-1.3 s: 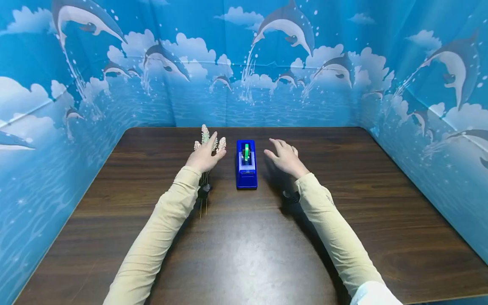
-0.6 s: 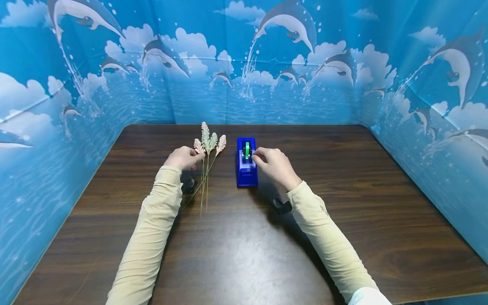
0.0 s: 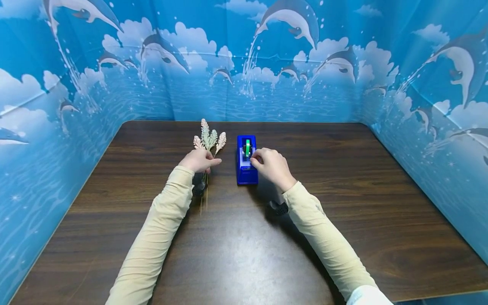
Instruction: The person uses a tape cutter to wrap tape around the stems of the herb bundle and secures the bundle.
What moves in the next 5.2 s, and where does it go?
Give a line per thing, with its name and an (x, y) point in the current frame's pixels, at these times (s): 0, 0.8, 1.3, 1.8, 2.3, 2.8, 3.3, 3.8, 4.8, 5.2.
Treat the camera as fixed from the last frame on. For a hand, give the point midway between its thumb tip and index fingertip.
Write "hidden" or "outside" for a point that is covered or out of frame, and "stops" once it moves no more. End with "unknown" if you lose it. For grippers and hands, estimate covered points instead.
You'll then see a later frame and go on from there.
bundle of pink and green herb sprigs: (208, 152) (208, 152) (208, 152) (208, 152) (208, 152) (208, 152) (208, 152) (210, 154) (196, 159) (192, 163)
blue tape dispenser: (246, 159) (248, 158) (250, 151) (250, 146) stops
left hand: (211, 164) (240, 171) (244, 162) (242, 155) (241, 150) (237, 152) (196, 160) (201, 173) (218, 175) (215, 186)
right hand: (245, 160) (244, 161) (248, 153) (248, 163) (248, 169) (248, 172) (248, 171) (248, 171) (250, 165) (250, 165)

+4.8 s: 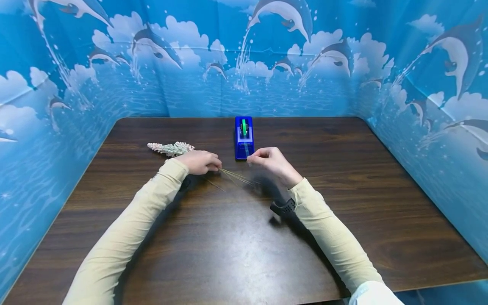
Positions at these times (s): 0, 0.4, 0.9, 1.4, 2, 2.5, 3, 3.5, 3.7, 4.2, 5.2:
bundle of pink and green herb sprigs: (188, 154) (183, 159) (183, 160) (184, 164) (182, 168) (183, 170) (176, 178) (176, 183) (174, 186) (194, 180) (180, 173)
left hand: (212, 171) (209, 181) (208, 180) (225, 170) (226, 170) (234, 166) (232, 167) (236, 167) (237, 167) (234, 168) (230, 172)
right hand: (243, 161) (243, 160) (243, 160) (244, 158) (245, 157) (247, 155) (246, 161) (245, 159) (246, 158) (248, 156) (252, 149)

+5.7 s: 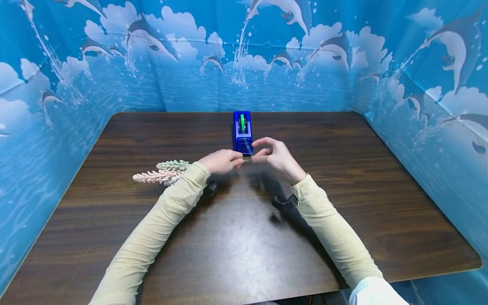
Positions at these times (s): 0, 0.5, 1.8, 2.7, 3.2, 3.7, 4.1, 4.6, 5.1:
bundle of pink and green herb sprigs: (180, 171) (179, 174) (178, 175) (179, 172) (179, 167) (182, 165) (186, 161) (189, 159) (187, 163)
right hand: (248, 153) (247, 157) (247, 161) (242, 163) (253, 159) (253, 162) stops

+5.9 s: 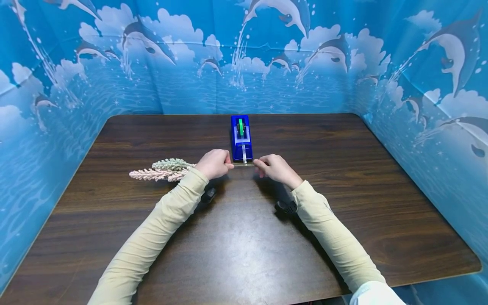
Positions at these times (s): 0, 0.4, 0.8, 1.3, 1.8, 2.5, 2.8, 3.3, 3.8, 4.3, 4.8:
bundle of pink and green herb sprigs: (183, 170) (184, 167) (188, 165) (187, 169) (186, 172) (189, 165) (189, 167) (190, 166) stops

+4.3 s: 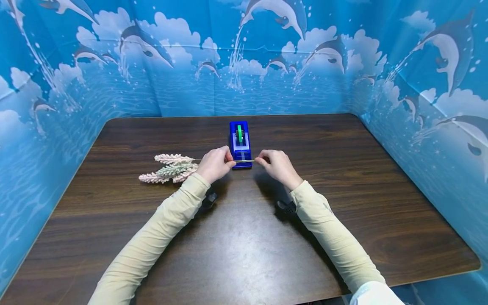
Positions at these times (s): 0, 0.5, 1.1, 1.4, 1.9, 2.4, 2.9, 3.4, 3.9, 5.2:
bundle of pink and green herb sprigs: (188, 169) (189, 165) (188, 161) (189, 158) (188, 167) (186, 168) (185, 168) (187, 159) (187, 166) (186, 169)

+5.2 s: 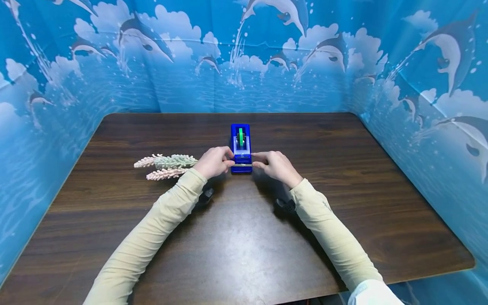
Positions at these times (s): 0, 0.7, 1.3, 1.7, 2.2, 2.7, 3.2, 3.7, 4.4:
bundle of pink and green herb sprigs: (185, 165) (179, 160) (178, 149) (184, 130) (193, 120) (205, 116) (206, 125) (205, 142) (208, 148)
left hand: (228, 161) (226, 157) (222, 157) (219, 138) (220, 141) (214, 143) (204, 146) (202, 159) (196, 169)
right hand: (247, 159) (237, 161) (245, 169) (248, 158) (241, 157) (221, 178) (204, 185) (202, 195) (199, 205)

